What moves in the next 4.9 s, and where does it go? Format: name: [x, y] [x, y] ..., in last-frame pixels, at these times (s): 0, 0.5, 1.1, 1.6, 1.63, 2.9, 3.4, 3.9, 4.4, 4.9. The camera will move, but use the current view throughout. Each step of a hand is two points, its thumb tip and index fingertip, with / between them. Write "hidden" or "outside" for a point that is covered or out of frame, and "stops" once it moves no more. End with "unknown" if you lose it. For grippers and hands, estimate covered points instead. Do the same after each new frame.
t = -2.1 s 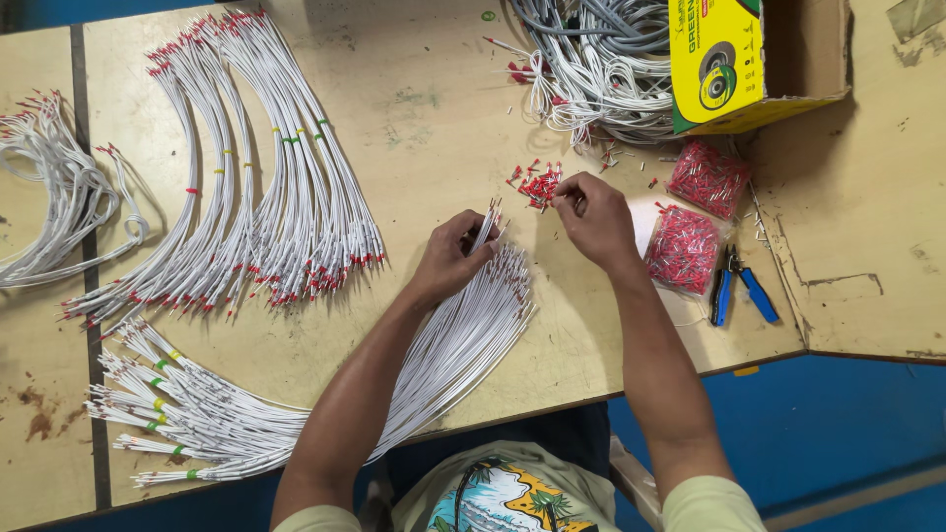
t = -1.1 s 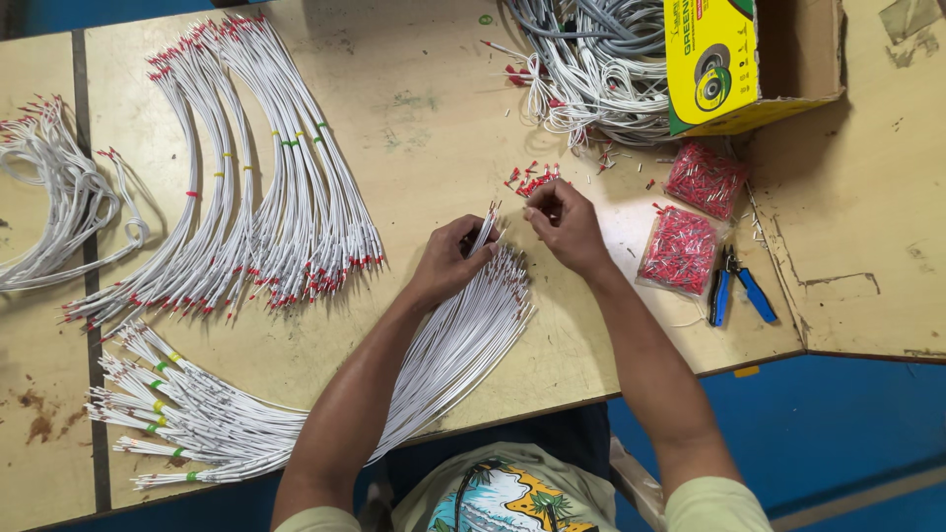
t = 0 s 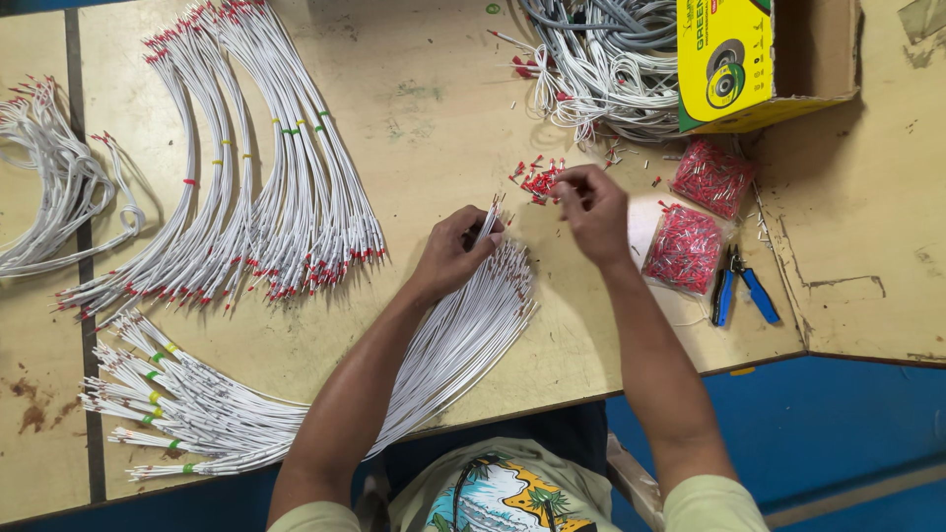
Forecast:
right hand: [556, 189]/[555, 185] [552, 204]/[560, 202] [566, 207]/[569, 198] [531, 200]/[525, 198] [530, 199]/[524, 198] [533, 197]/[529, 195] [537, 198]/[538, 188] [540, 211]/[549, 205] [534, 205]/[541, 202] [524, 208]/[523, 200]

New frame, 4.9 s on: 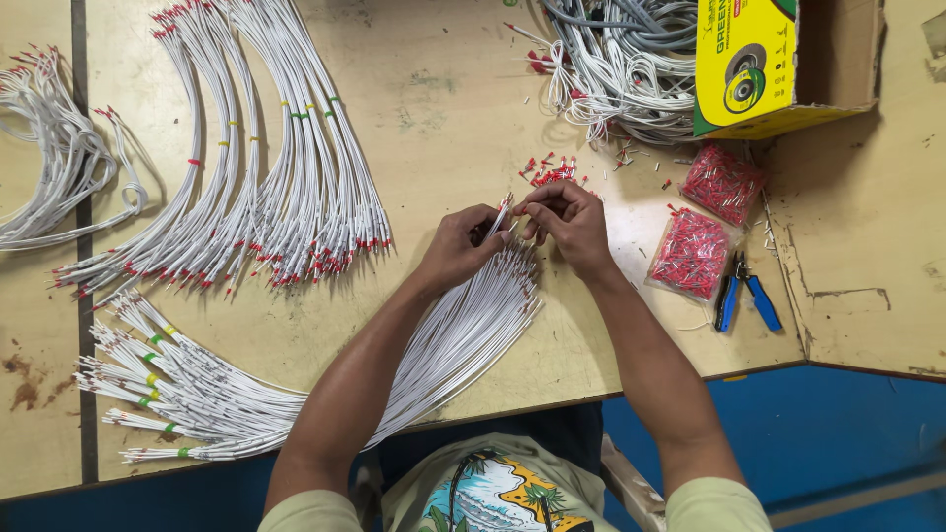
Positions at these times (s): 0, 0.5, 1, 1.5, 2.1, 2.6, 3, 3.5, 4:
right hand: [533, 206]/[531, 199] [523, 213]/[524, 209] [572, 203]/[583, 199] [567, 204]/[574, 203] [539, 202]/[535, 192] [537, 201]/[531, 192] [538, 201]/[531, 192] [534, 204]/[527, 195] [551, 195]/[550, 190]

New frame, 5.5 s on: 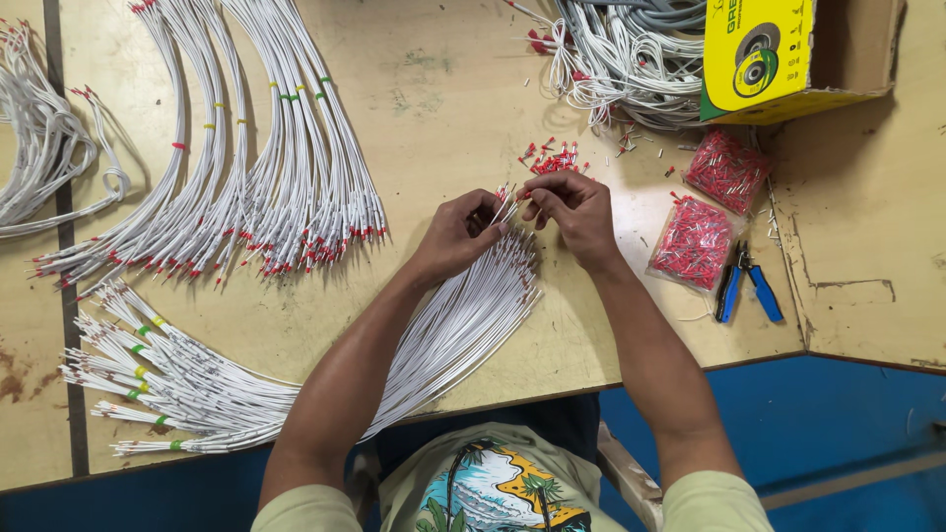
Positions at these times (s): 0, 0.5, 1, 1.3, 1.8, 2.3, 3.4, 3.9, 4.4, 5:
right hand: [536, 193]/[530, 185] [534, 196]/[528, 188] [542, 189]/[540, 184] [573, 174]/[577, 170] [569, 190]/[579, 189] [552, 187]/[561, 185] [588, 204]/[599, 204] [545, 187]/[543, 178] [538, 193]/[536, 187] [551, 186]/[551, 182]

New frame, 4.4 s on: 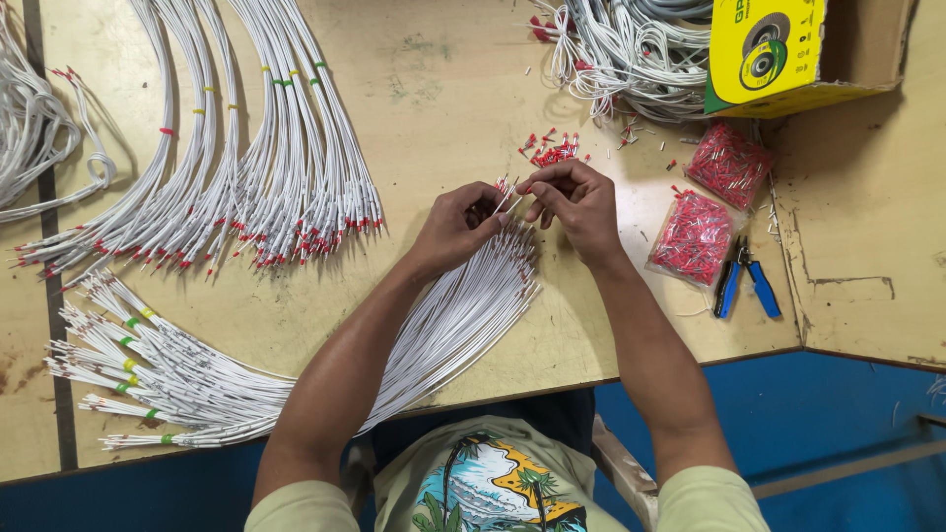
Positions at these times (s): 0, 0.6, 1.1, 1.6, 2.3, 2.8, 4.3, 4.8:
right hand: [536, 185]/[535, 179] [549, 178]/[550, 174] [536, 223]/[514, 213] [532, 214]/[516, 205] [531, 214]/[540, 206] [538, 213]/[548, 208] [597, 178]/[607, 172] [587, 165]/[596, 166]

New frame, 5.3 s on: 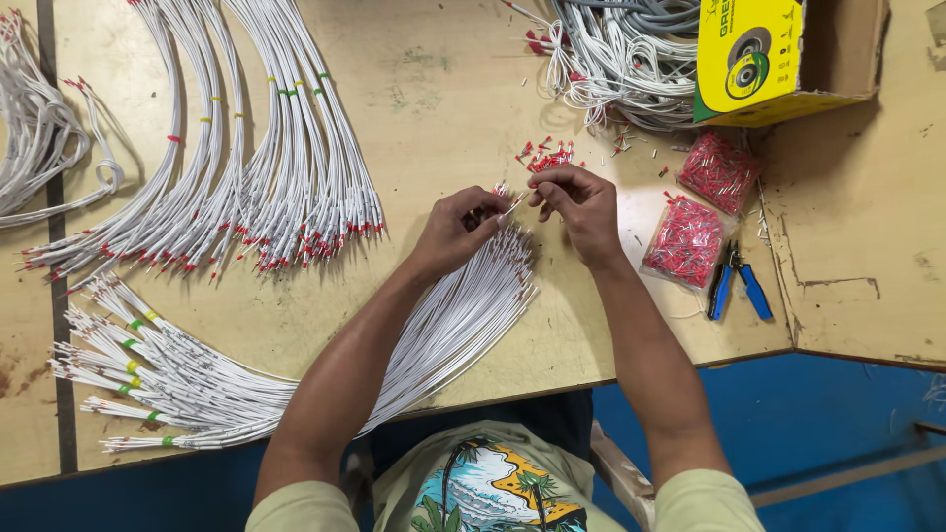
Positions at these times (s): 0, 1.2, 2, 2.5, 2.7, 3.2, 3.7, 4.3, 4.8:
small taped bundle of white wires: [500, 214] [443, 264] [410, 320] [401, 321] [399, 316] [388, 315] [408, 301] [409, 303] [417, 317]
left hand: [504, 220]/[505, 209] [473, 179]/[473, 172] [410, 324]/[391, 320] [407, 321]/[389, 319] [403, 323]/[384, 319] [394, 322]/[380, 314] [416, 307]/[403, 305] [414, 309]/[406, 311] [418, 329]/[412, 323]
right hand: [542, 185]/[535, 177] [534, 176]/[534, 165] [523, 183]/[521, 174] [509, 192]/[509, 180] [508, 193]/[509, 181] [506, 194]/[508, 183] [515, 194]/[512, 184] [521, 186]/[521, 173] [560, 203]/[550, 154]

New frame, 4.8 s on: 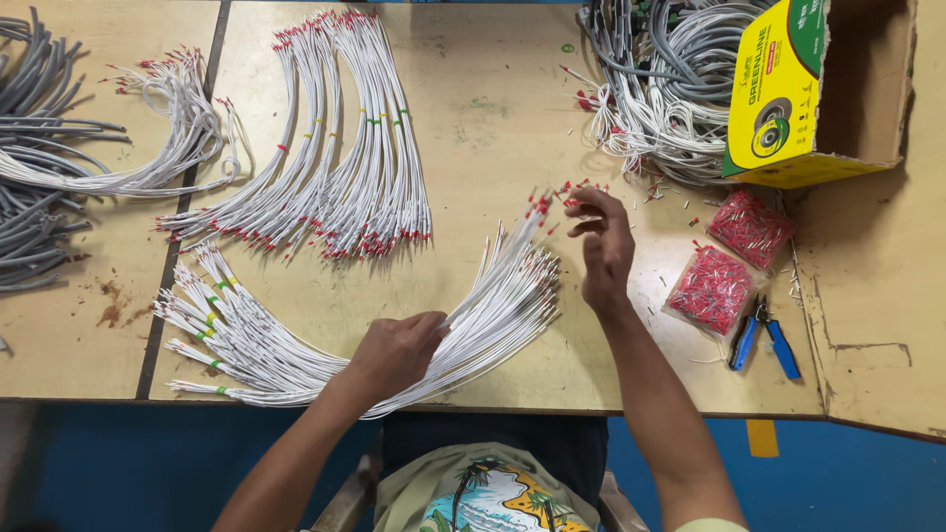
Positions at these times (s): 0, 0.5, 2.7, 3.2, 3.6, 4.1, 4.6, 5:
small taped bundle of white wires: [446, 322] [452, 322] hidden hidden hidden [551, 110] [560, 108] [545, 121]
right hand: [587, 233]/[584, 192] [573, 271]/[578, 197] [559, 217]/[555, 211] [489, 300]/[507, 282] [492, 304]/[514, 294] [494, 303]/[520, 298] [495, 307]/[515, 298] [494, 284]/[505, 268]

